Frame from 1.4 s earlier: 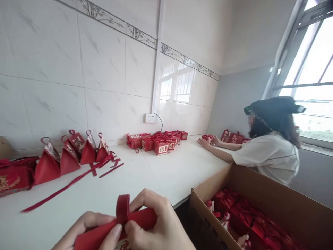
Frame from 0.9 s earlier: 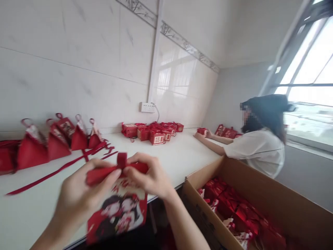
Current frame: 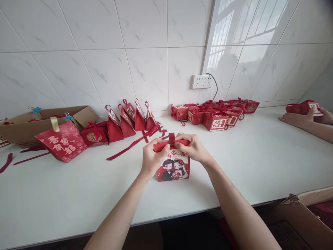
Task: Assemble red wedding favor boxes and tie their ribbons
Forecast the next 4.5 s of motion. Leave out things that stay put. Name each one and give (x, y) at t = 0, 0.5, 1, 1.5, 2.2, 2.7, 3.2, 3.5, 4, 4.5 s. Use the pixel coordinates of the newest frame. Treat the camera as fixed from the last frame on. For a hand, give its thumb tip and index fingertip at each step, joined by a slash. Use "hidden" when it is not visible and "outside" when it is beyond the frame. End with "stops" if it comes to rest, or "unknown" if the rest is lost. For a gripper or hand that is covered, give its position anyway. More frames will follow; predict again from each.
left hand: (169, 144)/(168, 145) (171, 145)/(168, 145) (170, 144)/(168, 147) (170, 145)/(169, 148) (170, 146)/(168, 152) (168, 146)/(167, 153) stops
right hand: (175, 143)/(172, 146) (176, 144)/(175, 147) (177, 145)/(173, 146) (168, 134)/(175, 138) (175, 147)/(175, 149) (174, 147)/(177, 150) (174, 147)/(176, 150) (172, 148)/(173, 148) (173, 147)/(174, 148) (171, 146)/(171, 144)

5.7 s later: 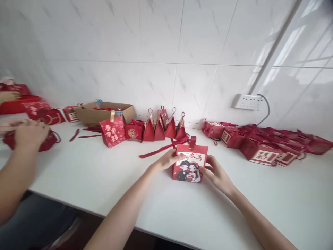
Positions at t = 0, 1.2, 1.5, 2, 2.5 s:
red favor box with cartoon bride and groom: (189, 165) (200, 160) (197, 164) (195, 172) (195, 172)
left hand: (186, 155)/(184, 155) (197, 176)/(198, 166) (182, 148)/(181, 146) (196, 158)/(193, 158) (197, 157)/(189, 164)
right hand: (200, 165)/(200, 158) (197, 170)/(200, 151) (204, 169)/(200, 153) (203, 175)/(196, 163) (209, 153)/(208, 143)

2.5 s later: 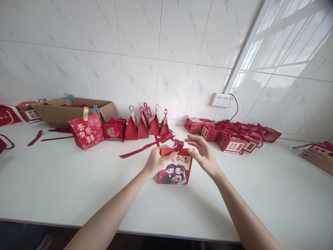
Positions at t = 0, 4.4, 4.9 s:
right hand: (187, 148)/(186, 139) (184, 158)/(182, 155) (183, 158)/(181, 155)

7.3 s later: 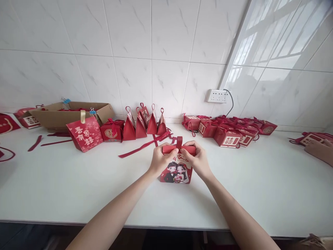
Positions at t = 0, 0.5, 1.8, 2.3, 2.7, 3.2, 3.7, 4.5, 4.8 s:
red favor box with cartoon bride and groom: (177, 165) (177, 165) (175, 161) (197, 164) (202, 171) (189, 158) (181, 166) (179, 166) (172, 158)
left hand: (178, 149)/(174, 153) (179, 145)/(177, 141) (161, 137)/(170, 145) (184, 156)/(179, 146) (194, 172)/(195, 163) (186, 168)/(184, 155) (180, 153)/(176, 149) (182, 152)/(177, 151) (172, 144)/(168, 145)
right hand: (182, 148)/(184, 148) (180, 148)/(183, 149) (186, 145)/(182, 144) (197, 144)/(187, 141) unknown

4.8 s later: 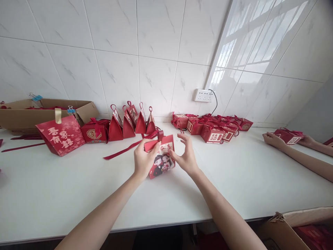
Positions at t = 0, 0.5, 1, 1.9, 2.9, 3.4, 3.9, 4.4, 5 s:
red favor box with cartoon bride and groom: (160, 157) (167, 158) (167, 165) (167, 166) (166, 165) (165, 166) (168, 165) (169, 165) (189, 169)
left hand: (160, 143)/(156, 145) (162, 148)/(162, 139) (167, 148)/(163, 149) (168, 150)/(166, 151) (166, 148)/(162, 152) (166, 149)/(162, 152) (165, 148)/(162, 153) (164, 164)/(165, 156) (184, 183)/(183, 170)
right hand: (169, 150)/(174, 138) (173, 148)/(171, 146) (171, 149)/(174, 144) (172, 149)/(175, 148) (170, 147)/(172, 146) (171, 147)/(173, 147) (174, 149)/(175, 149) (180, 148)/(177, 151) (198, 175)/(206, 164)

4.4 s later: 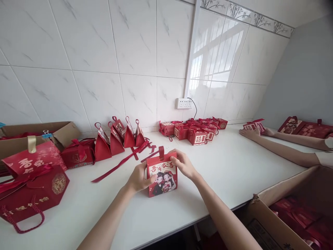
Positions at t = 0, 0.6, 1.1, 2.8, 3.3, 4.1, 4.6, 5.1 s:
red favor box with cartoon bride and groom: (162, 175) (181, 175) (192, 178) hidden hidden (193, 182) (198, 201) outside
left hand: (157, 175)/(157, 167) (178, 190)/(176, 176) (172, 185)/(174, 188) (172, 182)/(170, 186) (172, 182)/(170, 186) (186, 185)/(179, 165) (194, 186)/(193, 182) (225, 219)/(215, 227)
right hand: (169, 157)/(168, 159) (190, 178)/(195, 167) (199, 187)/(197, 180) unknown

